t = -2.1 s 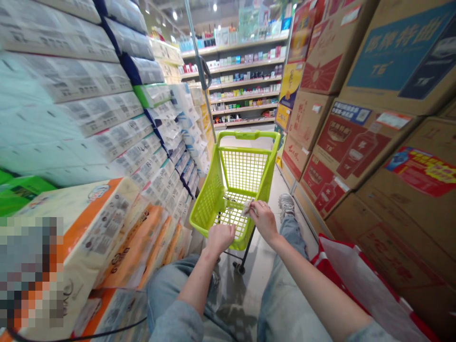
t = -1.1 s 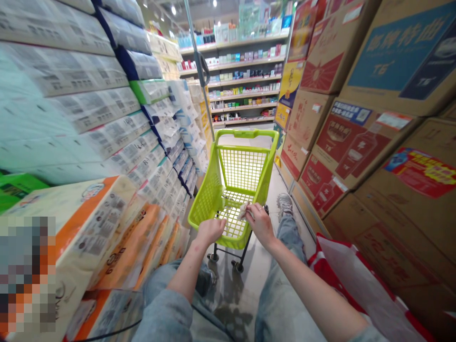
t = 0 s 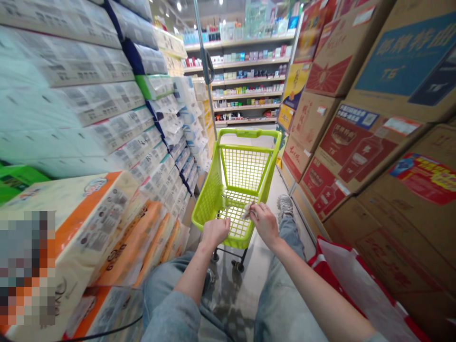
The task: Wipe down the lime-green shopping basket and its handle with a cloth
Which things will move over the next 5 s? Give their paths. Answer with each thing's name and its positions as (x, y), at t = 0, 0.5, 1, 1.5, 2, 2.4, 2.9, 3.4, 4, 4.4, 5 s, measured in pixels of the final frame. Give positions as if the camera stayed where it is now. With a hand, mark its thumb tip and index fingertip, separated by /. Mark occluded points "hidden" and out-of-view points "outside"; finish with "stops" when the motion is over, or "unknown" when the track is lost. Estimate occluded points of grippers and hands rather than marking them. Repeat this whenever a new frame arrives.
lime-green wheeled shopping basket: (237, 187) (237, 188) (236, 189) (236, 189) (236, 190) (236, 191) (235, 192) (231, 189) (223, 181) (229, 174) (230, 174)
crumpled whitish cloth: (249, 208) (251, 206) (249, 215) (249, 219) (251, 213) (247, 230) (249, 223) (254, 217) (260, 203) (246, 206) (254, 201)
left hand: (229, 218)/(224, 228) (231, 222)/(226, 227) (233, 221)/(228, 231) (233, 221)/(228, 231) (234, 222)/(229, 232) (234, 222)/(229, 232) (236, 223)/(232, 231) (248, 227)/(241, 234) (239, 221)/(231, 226) (245, 213)/(240, 218) (243, 211)/(240, 217)
right hand: (251, 212)/(248, 212) (253, 207)/(251, 207) (251, 214)/(249, 215) (251, 219)/(249, 221) (255, 214)/(252, 214) (252, 233)/(248, 233) (252, 224)/(249, 224) (258, 217)/(255, 218) (262, 204)/(260, 203) (249, 210)/(245, 208) (259, 211)/(254, 199)

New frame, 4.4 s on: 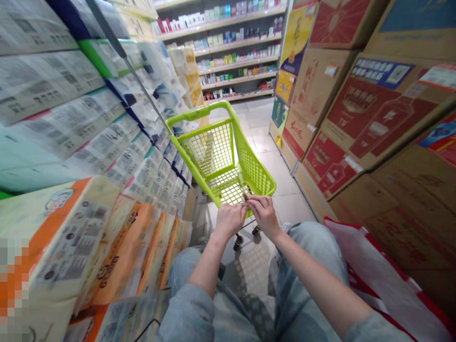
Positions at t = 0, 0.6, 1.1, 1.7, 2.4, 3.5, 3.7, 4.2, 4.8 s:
crumpled whitish cloth: (247, 199) (255, 192) (263, 194) (266, 202) (281, 194) (266, 208) (277, 200) (269, 208) (263, 213)
left hand: (247, 207)/(242, 212) (244, 205)/(241, 211) (246, 209)/(242, 214) (251, 216)/(247, 220) (254, 216)/(254, 210) (250, 204)/(246, 208) stops
right hand: (251, 204)/(246, 201) (263, 203)/(256, 191) (267, 200)/(264, 192) (272, 206)/(266, 198) (284, 197)/(283, 191) (263, 208)/(266, 207) (275, 196)/(279, 195) (270, 203)/(272, 200) (263, 210)/(268, 206)

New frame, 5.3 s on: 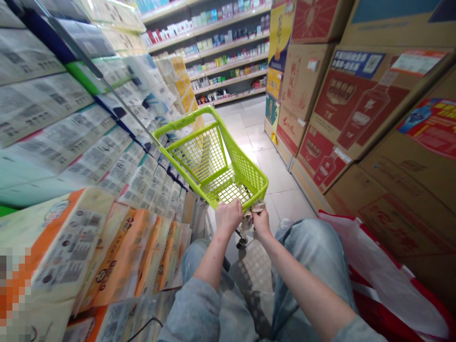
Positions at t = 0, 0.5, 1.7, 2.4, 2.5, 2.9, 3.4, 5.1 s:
lime-green wheeled shopping basket: (217, 166) (217, 166) (209, 172) (212, 176) (218, 175) (227, 169) (240, 165) (228, 169)
crumpled whitish cloth: (253, 211) (253, 212) (236, 221) (224, 235) (224, 234) (221, 229) (220, 223) hidden
left hand: (240, 202)/(236, 207) (240, 203)/(237, 207) (232, 226)/(234, 217) (222, 234)/(222, 231) (223, 235)/(222, 231) (225, 229)/(219, 227) (222, 223)/(216, 221) unknown
right hand: (250, 208)/(252, 206) (249, 214)/(251, 211) (247, 193)/(246, 196) (233, 209)/(239, 212) (234, 210)/(240, 215) (235, 209)/(242, 213) (238, 210)/(244, 214) (239, 208)/(247, 213)

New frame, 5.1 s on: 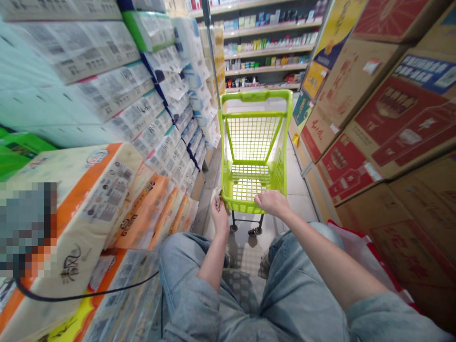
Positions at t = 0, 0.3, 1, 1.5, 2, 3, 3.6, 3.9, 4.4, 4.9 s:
lime-green wheeled shopping basket: (254, 157) (255, 157) (254, 157) (255, 158) (254, 157) (257, 158) (258, 159) (260, 159) stops
crumpled whitish cloth: hidden (218, 199) (217, 188) (225, 196) (223, 190) (232, 182) (234, 186) (235, 181) (235, 170) (235, 170)

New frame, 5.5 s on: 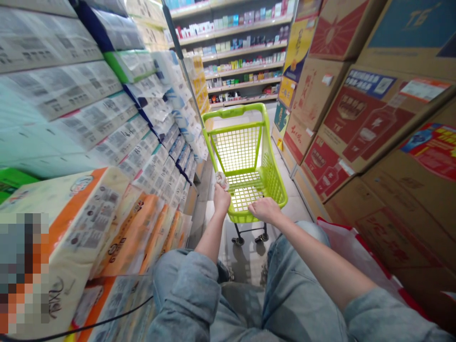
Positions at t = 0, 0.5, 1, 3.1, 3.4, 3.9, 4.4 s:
crumpled whitish cloth: (222, 181) (228, 198) (224, 181) (225, 185) (225, 187) (222, 179) (223, 181)
left hand: (226, 189)/(225, 185) (233, 211)/(231, 200) (230, 189)/(226, 183) (231, 194)/(222, 182) (232, 196)/(222, 184) (227, 186)/(223, 178) (231, 188)/(220, 178)
right hand: (250, 204)/(257, 209) (256, 205)/(261, 211) (257, 206)/(263, 212) (250, 216)/(260, 224) (244, 229)/(249, 223) (244, 221)/(249, 219) (247, 219)/(253, 217)

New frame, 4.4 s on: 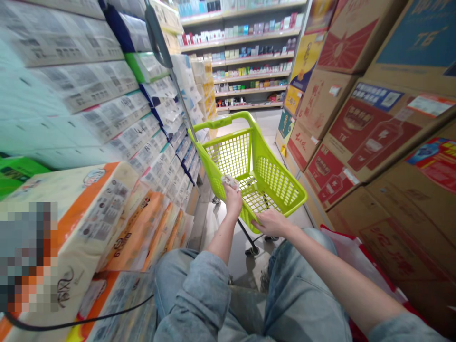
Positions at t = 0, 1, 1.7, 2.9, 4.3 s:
lime-green wheeled shopping basket: (247, 175) (244, 177) (246, 176) (235, 176) (230, 177)
crumpled whitish cloth: (230, 182) (233, 194) (229, 184) (240, 196) (197, 175)
left hand: (237, 190)/(227, 180) (241, 199)/(229, 191) (237, 189)/(223, 179) (245, 202)/(245, 193) (201, 185)/(191, 170)
right hand: (253, 222)/(258, 221) (253, 224)/(255, 217) (264, 217)/(267, 218) stops

